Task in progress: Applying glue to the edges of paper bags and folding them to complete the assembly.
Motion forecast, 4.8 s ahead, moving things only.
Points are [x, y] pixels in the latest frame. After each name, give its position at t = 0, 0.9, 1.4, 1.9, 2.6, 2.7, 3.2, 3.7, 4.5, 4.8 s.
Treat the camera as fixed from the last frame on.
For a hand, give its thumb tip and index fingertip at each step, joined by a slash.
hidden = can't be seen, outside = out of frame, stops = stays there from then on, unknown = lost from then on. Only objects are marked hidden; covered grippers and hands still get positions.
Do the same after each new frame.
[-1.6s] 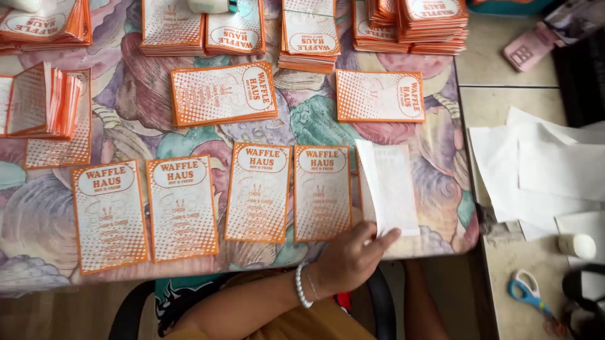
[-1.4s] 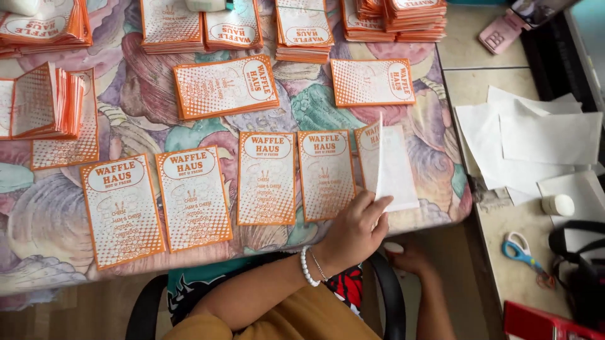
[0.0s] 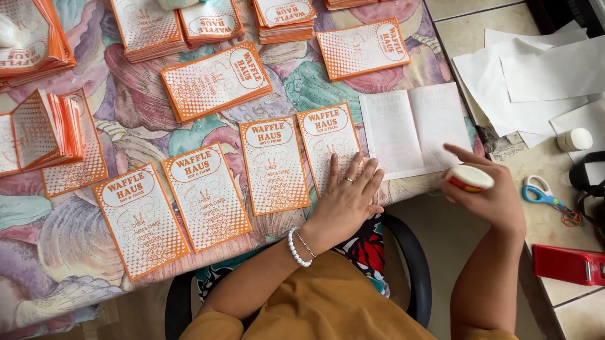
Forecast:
white glue bottle with red tip: [468, 178] [473, 169] [483, 204] [433, 191] [433, 197] [432, 196] [455, 190] [466, 188] [460, 195] [470, 192]
left hand: [385, 211]/[382, 173] [384, 223]/[382, 185] [380, 226]/[381, 189] [375, 218]/[376, 192] [374, 213]/[378, 191] [374, 214]/[378, 191] [371, 210]/[378, 192] [374, 215]/[377, 193] [375, 219]/[376, 192] [376, 221]/[376, 193]
right hand: [444, 186]/[444, 171] [491, 147]/[484, 149] [518, 207]/[517, 209] [420, 177]/[435, 179] [419, 181]/[437, 184] [421, 181]/[440, 184] [444, 175]/[464, 182] [456, 172]/[475, 181] [453, 177]/[473, 184] [465, 174]/[484, 183]

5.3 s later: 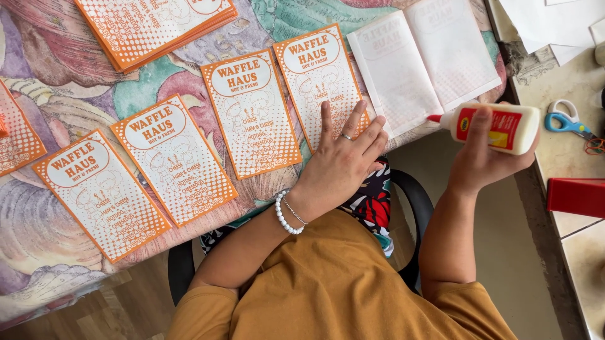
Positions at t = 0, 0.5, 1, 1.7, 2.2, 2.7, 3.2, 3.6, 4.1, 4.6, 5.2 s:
orange and white Waffle Haus paper bag: [423, 61] [427, 65] [425, 61] [437, 40] [403, 105] [408, 95] [397, 94] [404, 93] [397, 96] [393, 97] [387, 96]
white glue bottle with red tip: [493, 127] [554, 157] [577, 187] [576, 145] [486, 143] [416, 155] [416, 155] [413, 153] [432, 149] [439, 142] [451, 138]
left hand: [384, 166]/[384, 135] [398, 152]/[399, 125] [410, 27]/outside [403, 2]/[397, 1] [355, 85]/[356, 81] [341, 100]/[361, 91] [344, 92]/[350, 104] [338, 102]/[349, 109] [378, 95]/[355, 95] [371, 88]/[352, 98] [374, 89]/[351, 99]
right hand: [489, 105]/[509, 113] [570, 140]/[578, 150] [599, 181]/[597, 174] [593, 131]/[595, 132] [474, 126]/[495, 123] [394, 145]/[425, 134] [397, 142]/[424, 141] [394, 139]/[424, 139] [414, 134]/[454, 134] [422, 126]/[456, 125] [438, 121]/[477, 123]

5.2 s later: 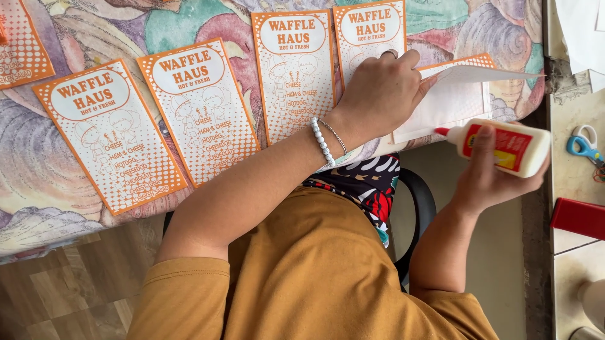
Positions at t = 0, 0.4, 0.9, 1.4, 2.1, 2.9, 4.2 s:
orange and white Waffle Haus paper bag: [445, 93] [445, 92] [446, 92] [447, 92] [445, 92] [463, 99] [467, 175]
white glue bottle with red tip: [500, 147] [523, 139] [532, 139] [555, 137] [551, 139] [601, 146] [548, 100]
left hand: [436, 83]/[403, 90] [433, 82]/[400, 90] [433, 83]/[401, 90] [432, 83]/[401, 90] [430, 84]/[400, 91] [441, 91]/[403, 95] [462, 161]/[451, 151]
right hand: [491, 128]/[531, 136] [515, 119]/[553, 132] [526, 120]/[560, 131] [550, 115]/[588, 131] [546, 120]/[585, 135] outside/[589, 158] [517, 178]/outside

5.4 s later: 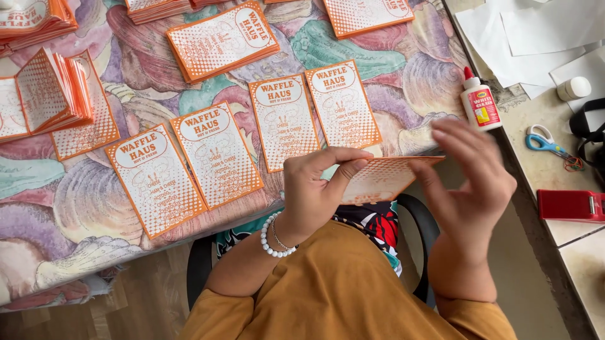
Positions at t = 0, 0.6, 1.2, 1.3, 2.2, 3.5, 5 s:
orange and white Waffle Haus paper bag: [380, 178] [351, 178] [353, 180] [358, 184] [389, 179] [353, 167] [357, 159]
left hand: [364, 160]/[367, 156] [339, 165]/[340, 163] [341, 181]/[332, 143] [370, 183]/[361, 153] [329, 165]/[324, 161] [336, 146]/[336, 149] [293, 148]/[289, 147]
right hand: [422, 155]/[444, 132] [388, 153]/[391, 153] [366, 170]/[417, 107] [365, 175]/[404, 115] [455, 166]/[506, 134] [365, 147]/[369, 148] [419, 138]/[441, 115]

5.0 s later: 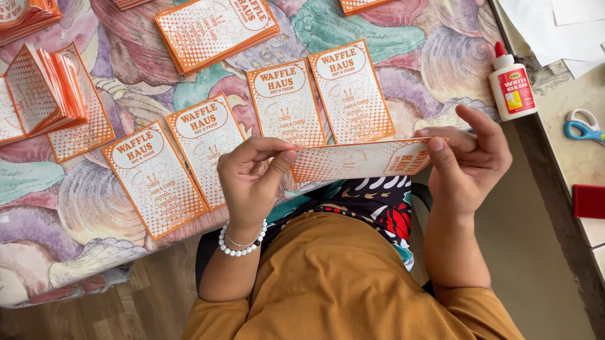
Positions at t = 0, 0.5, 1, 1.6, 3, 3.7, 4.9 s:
orange and white Waffle Haus paper bag: [364, 161] [341, 169] [363, 95] [442, 75] [437, 80] stops
orange and white Waffle Haus paper bag: [351, 93] [351, 93] [351, 93] [351, 96] [373, 103] [364, 102] [392, 91]
left hand: [293, 149]/[288, 149] [322, 161]/[324, 162] [283, 135]/[278, 136] [361, 152]/[369, 130] [334, 150]/[329, 120] [321, 152]/[334, 151] [356, 178]/[354, 146]
right hand: [436, 135]/[463, 107] [370, 157]/[375, 156] [388, 162]/[386, 120] [472, 99]/[468, 89] [376, 137]/[389, 111] [371, 154]/[354, 134] [465, 126]/[446, 118]

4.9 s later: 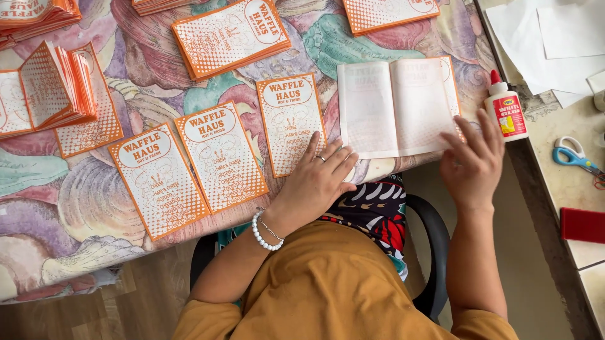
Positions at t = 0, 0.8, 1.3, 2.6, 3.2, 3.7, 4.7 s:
orange and white Waffle Haus paper bag: [394, 108] [391, 122] [381, 114] [371, 108] stops
white glue bottle with red tip: [506, 111] [532, 113] hidden [368, 172] [413, 160] [421, 156] [421, 163]
left hand: [355, 189]/[355, 158] [348, 187]/[349, 159] [356, 196]/[354, 161] [342, 189]/[349, 169] [339, 188]/[348, 171] [342, 188]/[348, 170] [348, 195]/[347, 169]
right hand: [461, 146]/[443, 137] [527, 128]/[541, 120] unknown

